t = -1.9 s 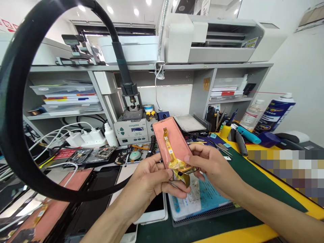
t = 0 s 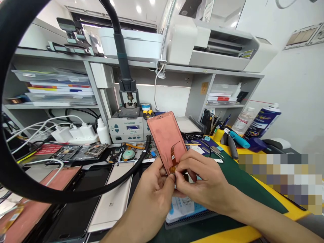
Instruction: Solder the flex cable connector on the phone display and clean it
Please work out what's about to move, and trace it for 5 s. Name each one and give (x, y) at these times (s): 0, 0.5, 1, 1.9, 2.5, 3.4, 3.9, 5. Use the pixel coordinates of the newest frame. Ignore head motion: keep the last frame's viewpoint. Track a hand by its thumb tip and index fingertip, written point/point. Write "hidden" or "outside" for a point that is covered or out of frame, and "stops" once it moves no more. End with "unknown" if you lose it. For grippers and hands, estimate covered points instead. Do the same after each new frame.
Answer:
copper-backed phone display with flex cable: (168, 142) (168, 143) (167, 144) (166, 142) (168, 141) (169, 145) (170, 150) (170, 148)
left hand: (180, 171)/(186, 158) (182, 175)/(187, 159) (180, 175)/(187, 159) (185, 177)/(187, 156) (186, 176)/(188, 155) (184, 174)/(189, 160) (179, 177)/(186, 167) (181, 180)/(187, 166)
right hand: (181, 171)/(179, 178) (180, 173)/(179, 180) (181, 175)/(179, 182) (180, 176)/(179, 182) (179, 181)/(185, 184) (184, 171)/(183, 177) (183, 169)/(184, 174) (184, 172)/(186, 177)

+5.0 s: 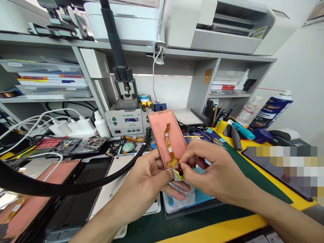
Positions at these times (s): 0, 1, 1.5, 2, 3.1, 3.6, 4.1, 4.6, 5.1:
copper-backed phone display with flex cable: (169, 140) (170, 136) (169, 139) (173, 142) (175, 143) (174, 137) (174, 138) (178, 142) (182, 144)
left hand: (180, 173)/(187, 158) (185, 171)/(188, 154) (182, 168)/(185, 153) (176, 175)/(185, 161) (177, 174)/(185, 159) (182, 169)/(183, 150) (184, 171)/(183, 149) (186, 173)/(185, 154) (185, 174)/(189, 162)
right hand: (184, 165)/(186, 170) (181, 163)/(183, 165) (185, 160)/(184, 164) (192, 151)/(193, 138) (192, 151)/(192, 128) (178, 164)/(177, 154) (180, 167)/(180, 159) (176, 161)/(178, 162) (179, 157)/(184, 160)

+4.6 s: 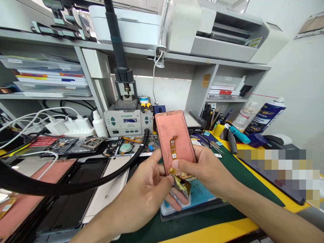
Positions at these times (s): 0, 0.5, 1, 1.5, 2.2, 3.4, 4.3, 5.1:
left hand: (183, 174)/(182, 156) (182, 175)/(186, 164) (181, 173)/(183, 162) (179, 170)/(179, 159) (178, 174)/(181, 168) (182, 170)/(180, 151) (180, 173)/(182, 154) (176, 171)/(184, 155)
right hand: (173, 163)/(175, 164) (177, 159)/(181, 162) (178, 157)/(185, 161) (177, 167)/(177, 163) (176, 172)/(175, 172) (189, 170)/(188, 165) (187, 165)/(193, 165) (187, 167)/(188, 167)

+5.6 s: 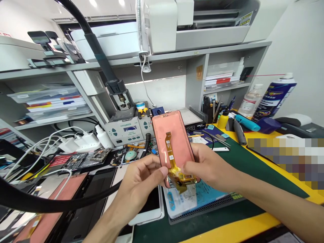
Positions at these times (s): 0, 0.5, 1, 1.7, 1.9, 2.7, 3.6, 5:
copper-backed phone display with flex cable: (174, 146) (172, 152) (173, 150) (170, 152) (170, 150) (169, 144) (173, 138) (186, 133)
left hand: (169, 169)/(172, 170) (174, 176)/(169, 178) (172, 184)/(176, 178) (182, 186)/(181, 178) (177, 176)/(180, 180) (178, 173)/(179, 172) (176, 167)/(176, 170) (169, 168)/(178, 164)
right hand: (183, 170)/(181, 172) (183, 176)/(191, 178) (184, 176)/(186, 180) (180, 176)/(184, 182) (177, 177)/(175, 182) (176, 165)/(179, 167) (178, 155)/(176, 156) (177, 161)/(175, 164)

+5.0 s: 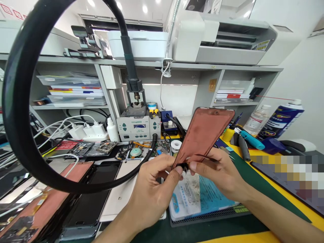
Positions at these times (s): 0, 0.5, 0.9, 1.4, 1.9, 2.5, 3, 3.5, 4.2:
copper-backed phone display with flex cable: (202, 138) (210, 148) (210, 161) (207, 149) (201, 145) (184, 150) (181, 150) (180, 153) (178, 155)
left hand: (182, 168)/(190, 166) (177, 174)/(192, 171) (177, 180)/(189, 170) (174, 177)/(188, 176) (174, 175)/(179, 188) (175, 173)/(179, 181) (176, 175)/(179, 179) (179, 176)/(185, 179) (184, 179)/(185, 184)
right hand: (191, 163)/(189, 165) (196, 166)/(186, 167) (200, 165)/(188, 168) (187, 170)/(180, 166) (186, 172)/(182, 173) (186, 167)/(186, 169) (185, 169)/(184, 171) (184, 171)/(186, 174) (182, 174)/(177, 173)

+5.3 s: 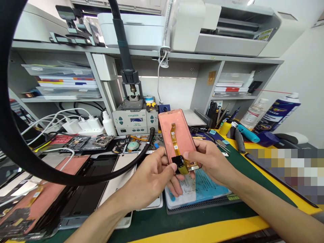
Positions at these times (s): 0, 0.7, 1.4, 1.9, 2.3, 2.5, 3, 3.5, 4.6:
copper-backed phone display with flex cable: (178, 139) (177, 137) (173, 128) (173, 127) (171, 127) (171, 128) (175, 130) (177, 133) (174, 136)
left hand: (182, 162)/(181, 161) (181, 165)/(181, 159) (177, 153)/(167, 142) (179, 156)/(174, 160) (174, 156)/(169, 161) (174, 155)/(167, 158) (178, 158)/(171, 157) (178, 160)/(172, 160) (180, 163)/(185, 160)

